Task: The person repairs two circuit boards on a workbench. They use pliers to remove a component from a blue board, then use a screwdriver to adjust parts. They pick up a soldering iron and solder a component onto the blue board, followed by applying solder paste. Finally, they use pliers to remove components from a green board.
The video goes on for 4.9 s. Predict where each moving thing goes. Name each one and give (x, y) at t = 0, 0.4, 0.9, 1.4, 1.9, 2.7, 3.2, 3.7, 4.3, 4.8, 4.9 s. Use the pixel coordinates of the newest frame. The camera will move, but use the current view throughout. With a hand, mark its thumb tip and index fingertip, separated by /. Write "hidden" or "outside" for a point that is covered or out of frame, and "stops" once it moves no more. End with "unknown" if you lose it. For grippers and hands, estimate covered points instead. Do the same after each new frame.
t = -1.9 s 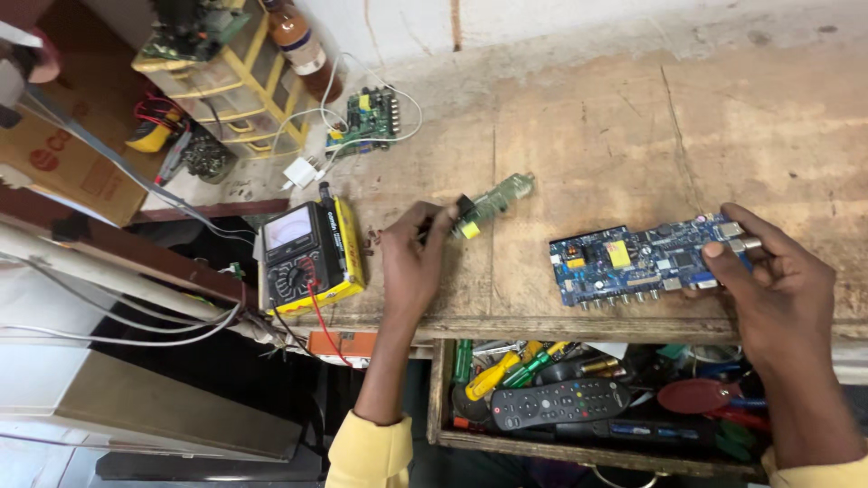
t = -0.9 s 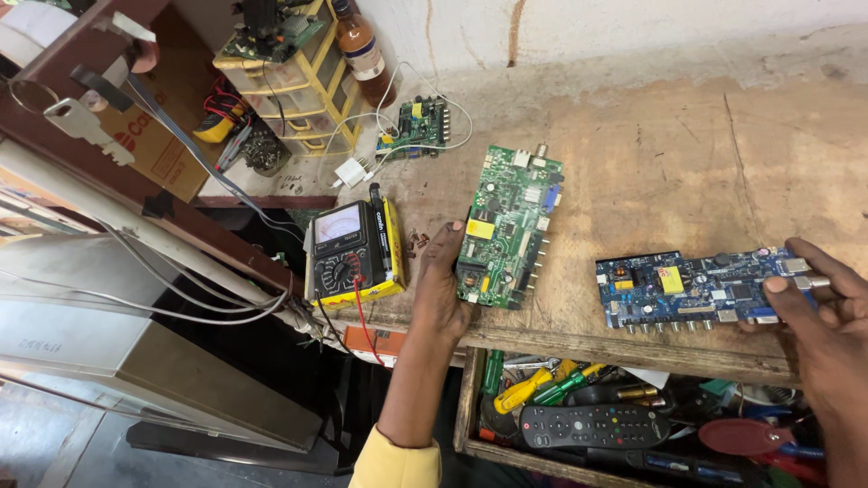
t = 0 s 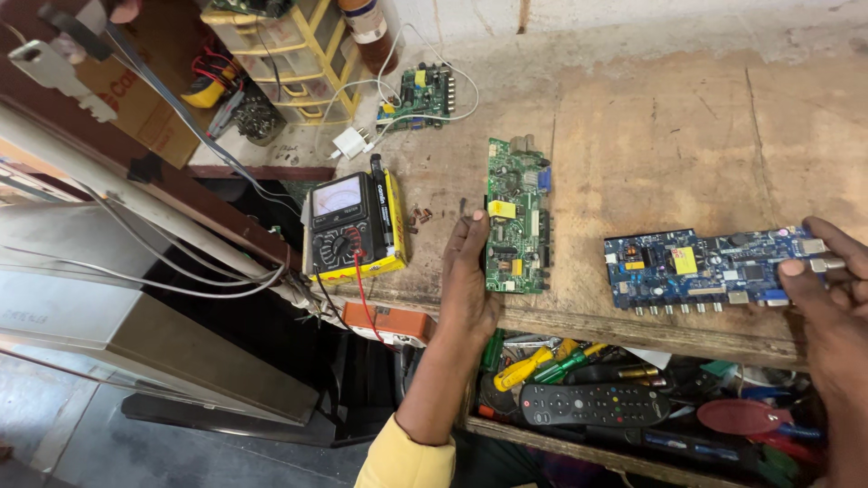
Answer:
green circuit board: (518, 217) (541, 233) (549, 236) (574, 234) stops
blue circuit board with black backing sheet: (709, 268) (718, 277) (729, 282) (729, 275) (751, 278) (744, 307) (658, 342) (641, 330) (642, 329) (630, 308) (625, 311)
wooden tool drawer: (644, 407) (644, 407) (644, 407) (644, 407) (644, 407) (644, 407) (644, 407) (644, 407) (693, 442) (725, 455) (739, 455)
left hand: (483, 211)/(496, 209) (502, 221)/(505, 229) (504, 223)/(509, 227) (657, 274)/(661, 235) (689, 280)/(694, 253) (662, 280)/(637, 254) (619, 294)/(643, 283) (616, 282)/(653, 270) (669, 279)/(655, 262) (651, 254)/(643, 251) (647, 258)/(638, 249)
right hand: (787, 270)/(818, 242) (800, 279)/(829, 235) (815, 284)/(844, 238) (813, 281)/(846, 233) (811, 282)/(842, 237) (817, 355)/outside (664, 417)/(670, 409) (644, 418)/(649, 397) outside outside outside

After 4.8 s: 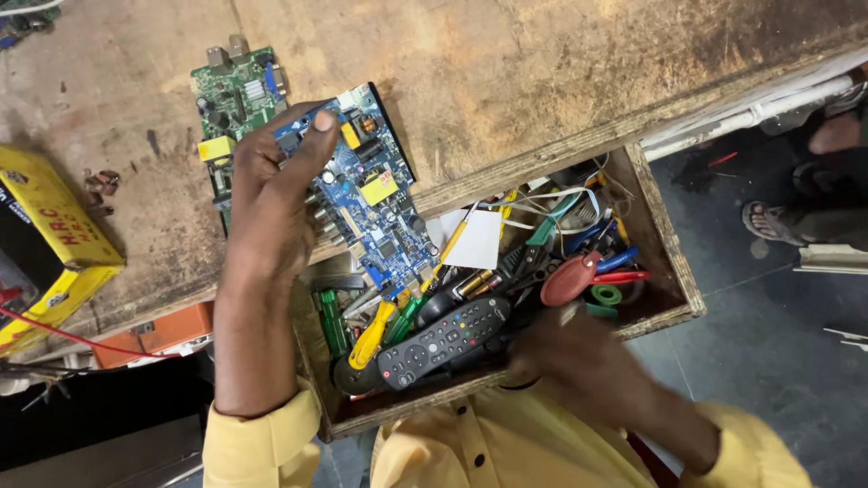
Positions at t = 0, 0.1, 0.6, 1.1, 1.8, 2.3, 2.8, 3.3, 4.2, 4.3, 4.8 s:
blue circuit board with black backing sheet: (364, 192) (363, 199) (362, 220) (364, 232) (364, 251) (369, 265) (378, 260) (369, 294) (392, 270) stops
wooden tool drawer: (491, 291) (505, 275) stops
blue-handled pliers: (591, 252) (588, 254) (575, 262) (567, 267) (496, 306) (488, 248) (516, 255) (443, 342) (539, 287) (539, 273) (534, 261)
reddish oval key pouch: (570, 279) (570, 279) (567, 273) (547, 310) stops
left hand: (335, 123)/(343, 117) (336, 130)/(339, 117) (338, 166)/(365, 135) (340, 184)/(359, 149) (351, 218)/(365, 181) (354, 232)/(365, 202) (361, 229)/(369, 206) (335, 296)/(338, 255) (404, 250)/(408, 209) (404, 246)/(409, 211) (392, 215)/(405, 212)
right hand: (533, 368)/(519, 358) (587, 302)/(561, 293) (590, 261)/(550, 233) (592, 294)/(568, 253) (529, 302)/(526, 306) (484, 252)/(499, 244) (524, 256)/(505, 267) (527, 315)/(494, 320) (527, 278)/(537, 276) (523, 261)/(536, 261) (510, 229)/(513, 237)

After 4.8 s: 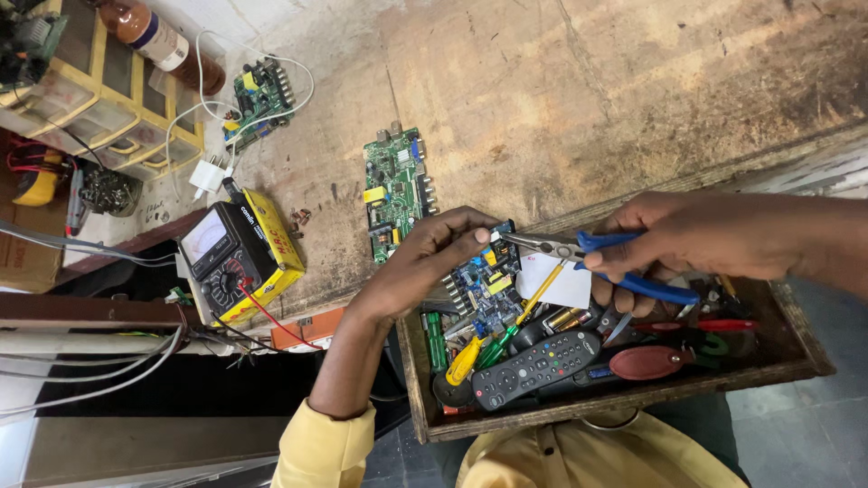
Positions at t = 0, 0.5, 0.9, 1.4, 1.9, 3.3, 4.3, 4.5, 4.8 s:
blue circuit board with black backing sheet: (486, 282) (485, 279) (478, 286) (475, 297) (473, 295) (484, 300) (482, 332) (479, 338) (479, 343)
blue-handled pliers: (594, 256) (595, 248) (584, 267) (568, 320) (561, 321) (569, 324) (576, 345) (572, 349) (570, 350)
left hand: (488, 235)/(501, 237) (483, 234)/(496, 236) (475, 241)/(489, 235) (477, 263)/(491, 252) (468, 265)/(487, 250) (475, 258)/(492, 254) (473, 301)/(488, 291) (468, 310)/(485, 300) (466, 312)/(485, 300)
right hand: (598, 261)/(603, 272) (591, 259)/(601, 273) (579, 264)/(590, 268) (571, 307)/(573, 330) (565, 312)/(571, 346) (580, 311)/(580, 345) (573, 332)/(586, 369) (571, 337)/(586, 373) (566, 347)/(580, 382)

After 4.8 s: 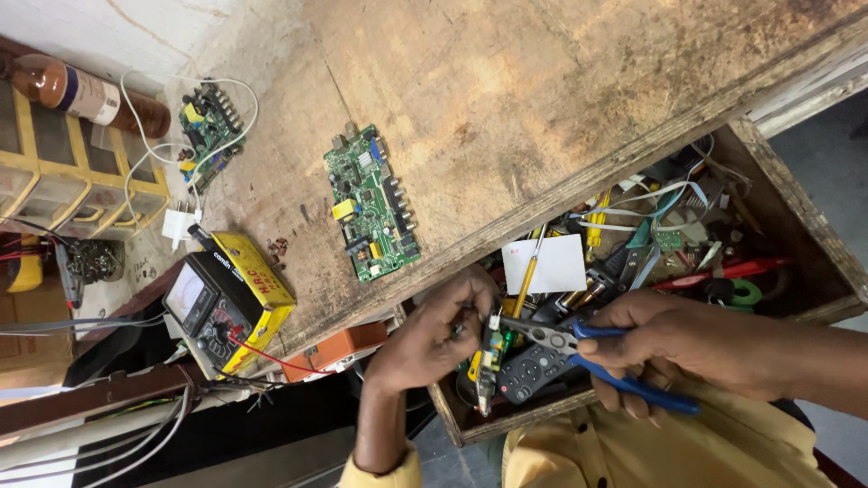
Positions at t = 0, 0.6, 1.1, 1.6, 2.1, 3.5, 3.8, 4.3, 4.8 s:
blue circuit board with black backing sheet: (488, 359) (474, 348) (499, 353) (483, 230) (461, 253) (572, 224) (572, 213) (593, 179) (592, 284)
blue-handled pliers: (586, 350) (570, 336) (594, 336) (524, 201) (582, 210) hidden hidden hidden hidden
left hand: (469, 327)/(485, 313) (453, 315)/(459, 303) (476, 337)/(479, 329) (436, 170)/(421, 141) (358, 226)/(415, 181) (457, 231)/(446, 205) (445, 215)/(445, 210) (533, 286)/(523, 290) (522, 315)/(493, 294)
right hand: (580, 348)/(603, 382) (563, 342)/(577, 368) (579, 354)/(596, 370) (518, 211)/(526, 237) (570, 258)/(566, 260) (613, 198)/(589, 189) (612, 192)/(593, 182) (627, 197)/(607, 167) (618, 308)/(613, 261)

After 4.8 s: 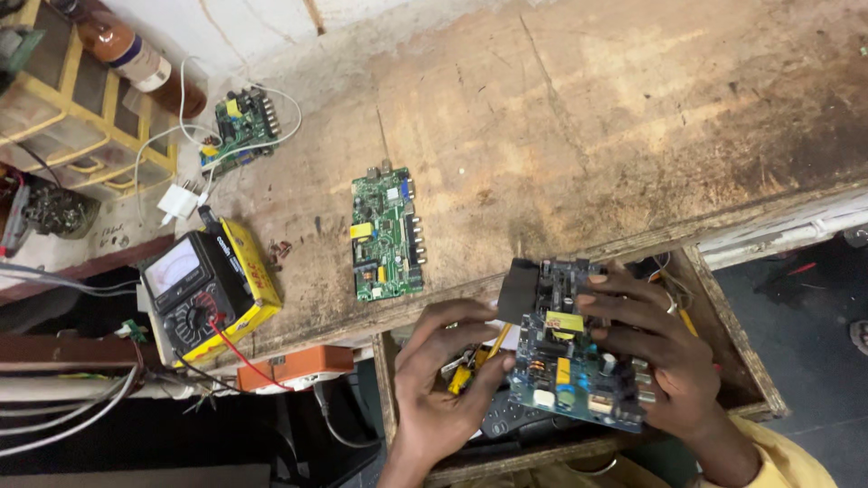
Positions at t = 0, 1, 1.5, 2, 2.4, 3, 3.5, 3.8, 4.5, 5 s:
blue circuit board with black backing sheet: (572, 346) (513, 381) (374, 348) (387, 393) (411, 397) (449, 422) (463, 428) (467, 429) (466, 431) (468, 439)
yellow-handled screwdriver: hidden hidden hidden hidden hidden hidden hidden (591, 325) (577, 383) (561, 443)
left hand: (510, 359)/(493, 333) (485, 455)/(497, 380) (365, 409)/(370, 321) (375, 354)/(350, 324) (378, 354)/(363, 369) (417, 359)/(427, 361) (416, 359)/(432, 362) (419, 363)/(435, 356) (439, 379)/(443, 367) (448, 381)/(455, 360)
right hand: (589, 369)/(592, 330) (555, 362)/(526, 338) (581, 296)/(561, 268) (481, 475)/(457, 461) (575, 408)/(556, 391) (585, 330)/(556, 306) (599, 324)/(554, 306) (637, 325)/(591, 303) (618, 386)/(623, 356) (567, 459)/(570, 433)

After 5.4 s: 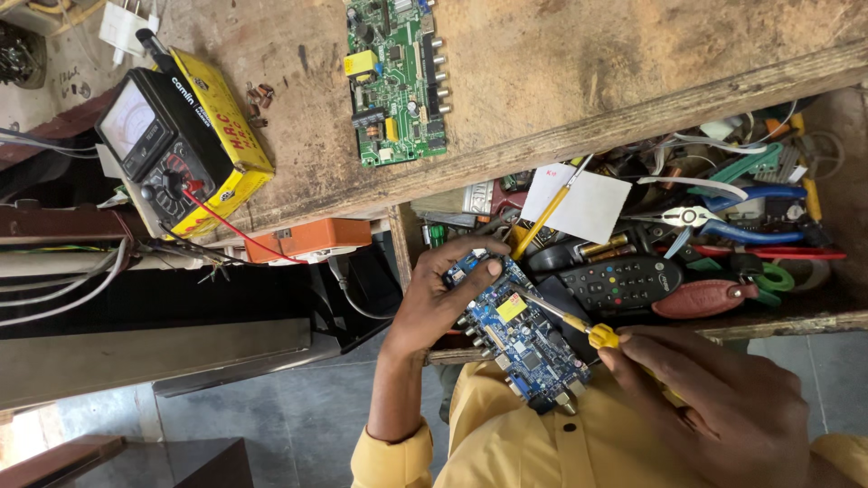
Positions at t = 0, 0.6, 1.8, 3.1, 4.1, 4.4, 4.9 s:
blue circuit board with black backing sheet: (518, 329) (517, 329) (570, 295) (653, 101) (647, 103) stops
yellow-handled screwdriver: (605, 339) (592, 333) (633, 387) (678, 257) (659, 244) (650, 241) (642, 244)
left hand: (499, 268)/(503, 249) (499, 269)/(501, 256) (487, 306)/(477, 293) (582, 176)/(561, 150) (582, 163)/(595, 155) (574, 161)/(583, 154) (578, 159)/(593, 157)
right hand: (617, 354)/(634, 330) (612, 377)/(602, 329) (659, 432)/(648, 372) (691, 280)/(683, 244) (688, 312)/(692, 256) (688, 314)/(676, 253) (683, 323)/(657, 253)

